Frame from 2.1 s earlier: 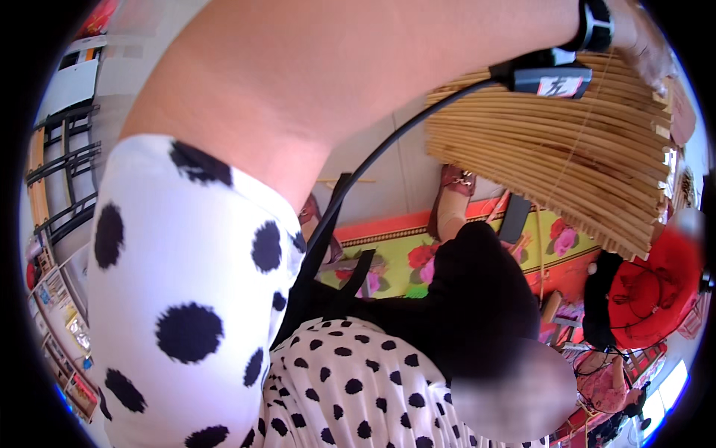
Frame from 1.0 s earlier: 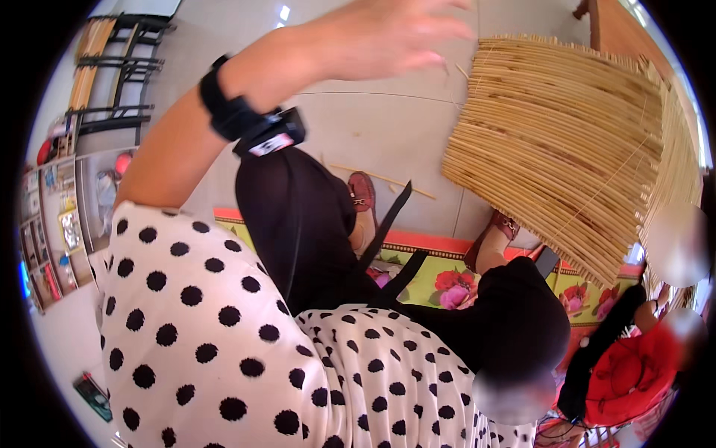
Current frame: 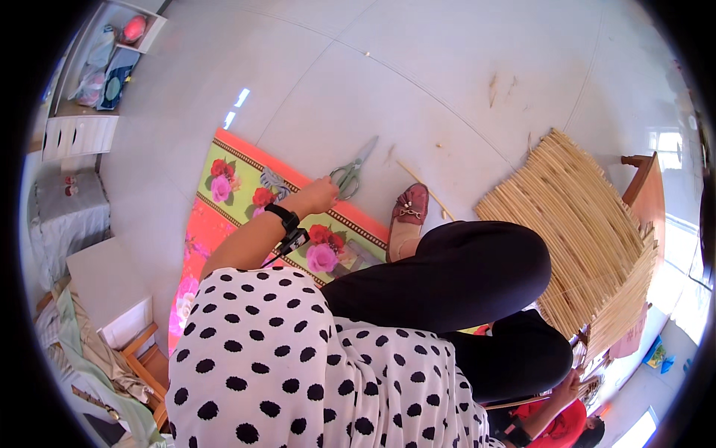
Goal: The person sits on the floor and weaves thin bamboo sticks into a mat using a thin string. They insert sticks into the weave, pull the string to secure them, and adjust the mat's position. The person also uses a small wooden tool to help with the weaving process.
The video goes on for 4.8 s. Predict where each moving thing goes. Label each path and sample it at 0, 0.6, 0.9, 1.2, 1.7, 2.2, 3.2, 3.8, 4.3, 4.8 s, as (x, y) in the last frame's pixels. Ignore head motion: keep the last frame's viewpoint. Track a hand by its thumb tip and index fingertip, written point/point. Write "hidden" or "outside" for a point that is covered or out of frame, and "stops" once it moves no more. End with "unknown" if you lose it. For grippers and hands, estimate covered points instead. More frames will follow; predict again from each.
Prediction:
long bamboo stick: (526, 400) (585, 416) (593, 420) (594, 412) (599, 338) (601, 299) (611, 309) (622, 323) (629, 314) (628, 317)
green-handled scissors: (352, 171) (371, 158) (371, 158) (371, 158) hidden hidden hidden hidden hidden hidden
frayed tuft of straw fibers: (492, 90) (492, 90) (492, 90) (492, 90) (492, 90) (492, 90) (524, 82) (677, 234) (676, 255) (679, 260)
small bamboo offcut: hidden hidden (396, 140) (418, 130) (440, 146) (452, 142) (493, 130) hidden hidden hidden
left hand: (334, 200)/(335, 193) (394, 155)/(387, 151) (402, 140)/(403, 141) (425, 133)/(431, 127) (440, 138)/(445, 130) (487, 108)/(489, 96) (525, 108)/(523, 104) (665, 249)/(651, 246) (673, 261)/(664, 253) (678, 252)/(659, 255)
right hand: (583, 354)/(585, 355) (621, 404)/(623, 405) (624, 414)/(624, 413) (627, 407)/(630, 404) (603, 315)/(611, 306) (582, 278)/(595, 265) (600, 284)/(610, 275) (623, 292)/(622, 282) (644, 283)/(636, 282) (641, 286)/(634, 286)

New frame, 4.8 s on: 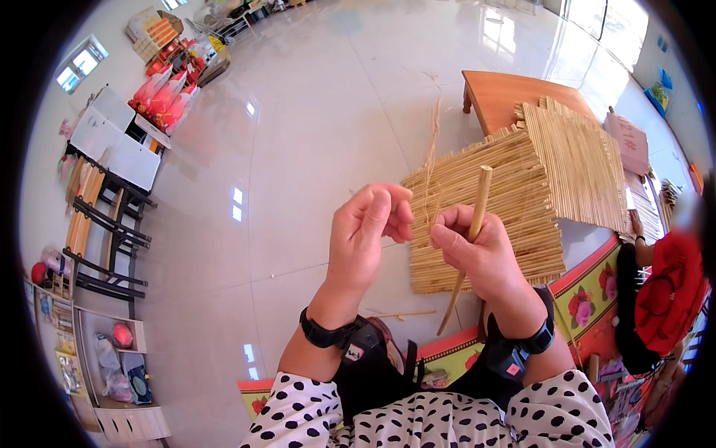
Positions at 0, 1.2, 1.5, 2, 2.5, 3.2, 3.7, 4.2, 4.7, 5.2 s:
long bamboo stick: (469, 246) (451, 258) (450, 261) (469, 246) (464, 249) (460, 254) stops
frayed tuft of straw fibers: (432, 162) (376, 182) (363, 188) (418, 203) (426, 200) (425, 201) (405, 207) (412, 209) (403, 215) (429, 203)
left hand: (389, 190)/(408, 202) (392, 201)/(395, 202) (379, 197)/(385, 197) (421, 222)/(423, 221) (416, 220)/(419, 217) (413, 217)/(417, 216) (417, 221)/(417, 223) (411, 215)/(414, 217) (420, 218)/(417, 224) (425, 222)/(420, 223)
right hand: (433, 230)/(434, 236) (424, 235)/(427, 247) (422, 241)/(426, 251) (431, 231)/(429, 229) (432, 229)/(430, 234) (435, 225)/(432, 236) (426, 237)/(421, 239) (435, 224)/(430, 233) (432, 227)/(430, 231) (441, 219)/(438, 224)

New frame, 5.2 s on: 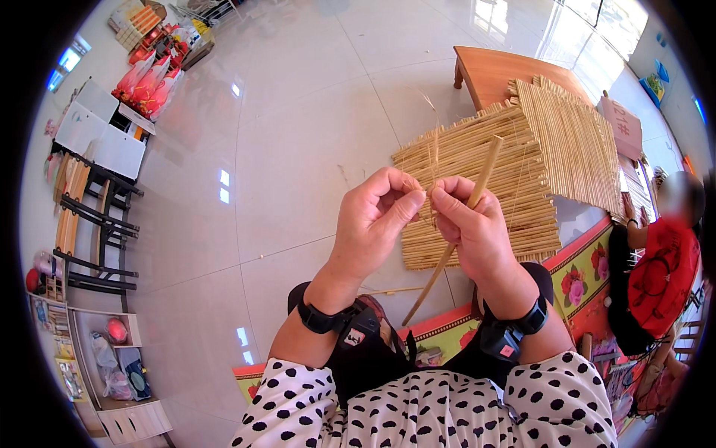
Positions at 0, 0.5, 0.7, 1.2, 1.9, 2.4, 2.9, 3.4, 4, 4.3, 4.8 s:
long bamboo stick: (458, 231) (507, 196) (528, 189) (498, 232) (497, 228) (483, 222) (485, 232) (471, 219) (490, 228) (489, 227) (475, 235)
frayed tuft of straw fibers: (434, 166) (486, 202) (493, 185) (394, 187) (345, 190) (348, 194) (348, 194) (348, 194) (348, 194) (348, 194) hidden
thin string strand: hidden hidden hidden hidden hidden hidden hidden hidden hidden (461, 210) (442, 199)
left hand: (419, 194)/(414, 195) (499, 257)/(488, 256) (498, 257)/(489, 250) (339, 125)/(340, 129) (343, 201)/(341, 199) (347, 193)/(344, 195) (338, 192)/(337, 192) (346, 187)/(345, 187) (367, 147)/(361, 147) (452, 207)/(445, 207) (440, 190)/(434, 190)
right hand: (436, 190)/(433, 196) (494, 171)/(491, 182) (509, 169)/(504, 176) (489, 180)/(483, 180) (524, 181)/(520, 182) (509, 180)/(505, 181) (509, 190)/(507, 195) (493, 185)/(492, 189) (473, 197)/(469, 198) (474, 187)/(465, 189) (443, 207)/(440, 215)

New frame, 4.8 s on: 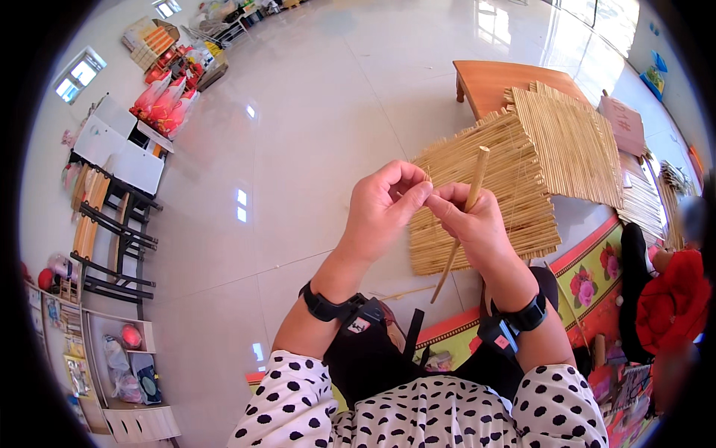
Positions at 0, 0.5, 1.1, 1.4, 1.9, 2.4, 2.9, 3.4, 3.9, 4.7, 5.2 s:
long bamboo stick: (463, 222) (459, 222) (447, 232) (446, 230) (449, 229) (463, 227) (468, 223) (461, 218) (431, 211) (433, 212) (471, 224)
thin string strand: (431, 190) (417, 179) (414, 198) (402, 197) (411, 202) (420, 194) (423, 202) (422, 201) (379, 188) hidden hidden
left hand: (427, 183)/(423, 183) (396, 164)/(392, 164) (409, 181)/(407, 172) (379, 165)/(385, 179) (398, 180)/(402, 187) (407, 188)/(406, 179) (413, 198)/(414, 194) (417, 192)/(415, 192) (343, 158)/(350, 157) (236, 172)/(249, 172) (332, 351)/(328, 353)
right hand: (432, 198)/(431, 205) (430, 198)/(432, 208) (420, 201)/(416, 214) (418, 209)/(412, 222) (423, 207)/(415, 218) (433, 201)/(425, 210) (436, 204)/(431, 212) (425, 206)/(425, 212) (400, 186)/(395, 184) (404, 179)/(400, 180) (455, 172)/(449, 168)

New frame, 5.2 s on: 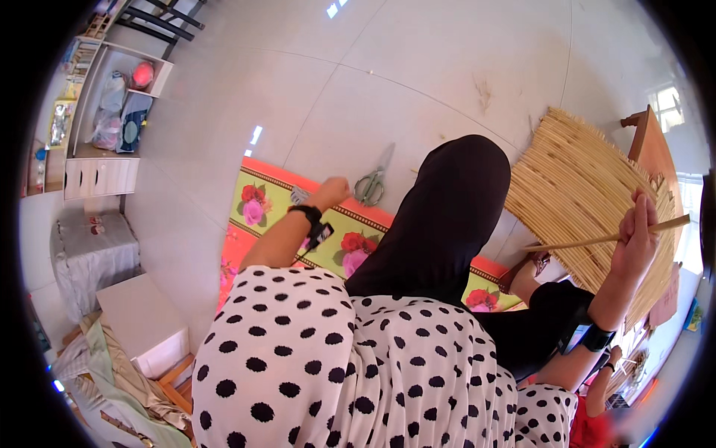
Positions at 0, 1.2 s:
green-handled scissors: (375, 179) (399, 107)
left hand: (354, 189)/(346, 188) (414, 128)/(410, 124)
right hand: (641, 199)/(638, 188) (628, 197)/(623, 196)

